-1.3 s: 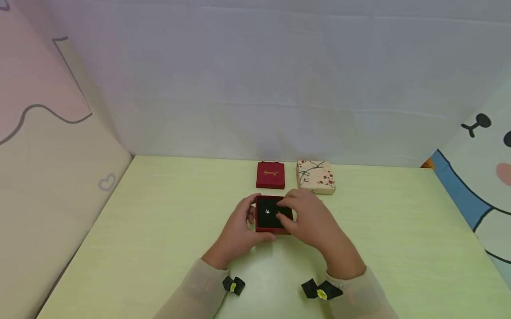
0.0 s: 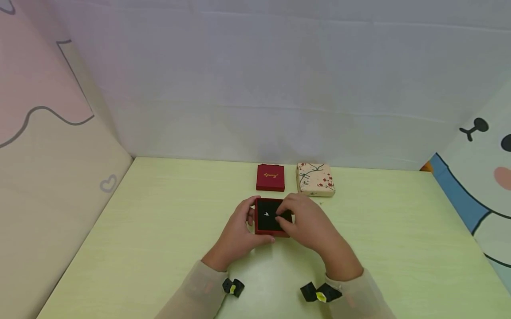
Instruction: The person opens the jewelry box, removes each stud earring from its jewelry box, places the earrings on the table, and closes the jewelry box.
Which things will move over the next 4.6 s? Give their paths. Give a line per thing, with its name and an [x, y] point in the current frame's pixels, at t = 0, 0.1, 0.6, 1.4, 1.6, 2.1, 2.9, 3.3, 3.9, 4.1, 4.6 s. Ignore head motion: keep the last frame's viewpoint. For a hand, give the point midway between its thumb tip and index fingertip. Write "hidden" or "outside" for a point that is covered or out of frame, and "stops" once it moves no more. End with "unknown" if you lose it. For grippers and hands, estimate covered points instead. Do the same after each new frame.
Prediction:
right hand: [276, 219] [277, 219] [277, 220] [279, 222] [279, 221] [278, 217] [277, 211] [278, 211] [281, 208] stops

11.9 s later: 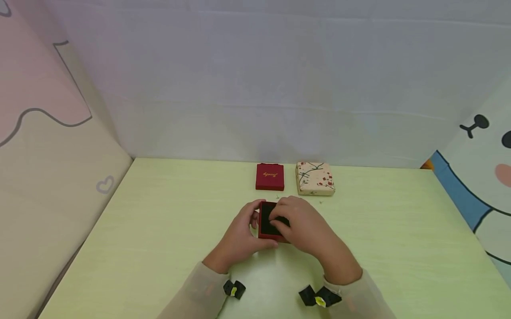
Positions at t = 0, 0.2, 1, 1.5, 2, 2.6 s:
small silver stud earring: hidden hidden hidden [274, 211] [277, 196] [272, 186]
right hand: [270, 223] [270, 225] [272, 217] [276, 214] [278, 199] [273, 188]

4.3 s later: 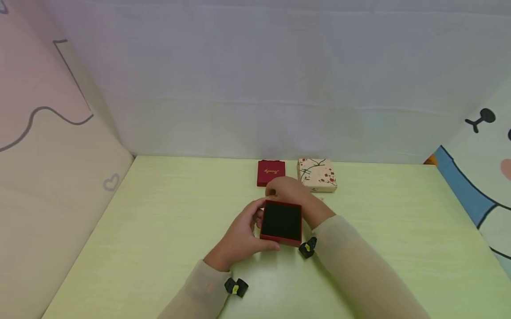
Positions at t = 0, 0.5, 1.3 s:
right hand: [266, 199] [269, 198] [269, 188]

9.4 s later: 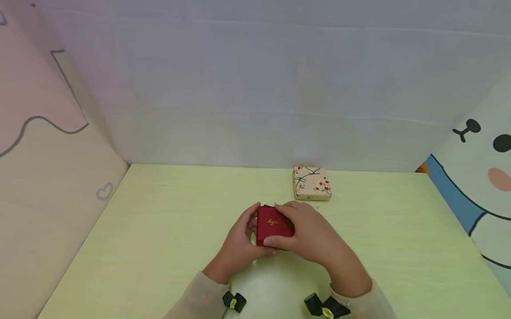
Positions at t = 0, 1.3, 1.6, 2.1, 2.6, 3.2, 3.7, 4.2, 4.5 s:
red jewelry box base with black insert: [275, 235] [275, 232] [274, 232] [273, 229] [273, 230] [271, 227] [273, 217] [273, 199] [272, 188]
red jewelry box lid with gold lettering: [275, 225] [274, 224] [272, 224] [273, 222] [273, 222] [271, 219] [273, 210] [273, 193] [272, 183]
left hand: [267, 223] [267, 221] [267, 220] [264, 219] [263, 219] [255, 210] [258, 201] [260, 184] [265, 180]
right hand: [269, 225] [276, 228] [275, 227] [276, 224] [277, 224] [276, 220] [276, 212] [276, 194] [275, 184]

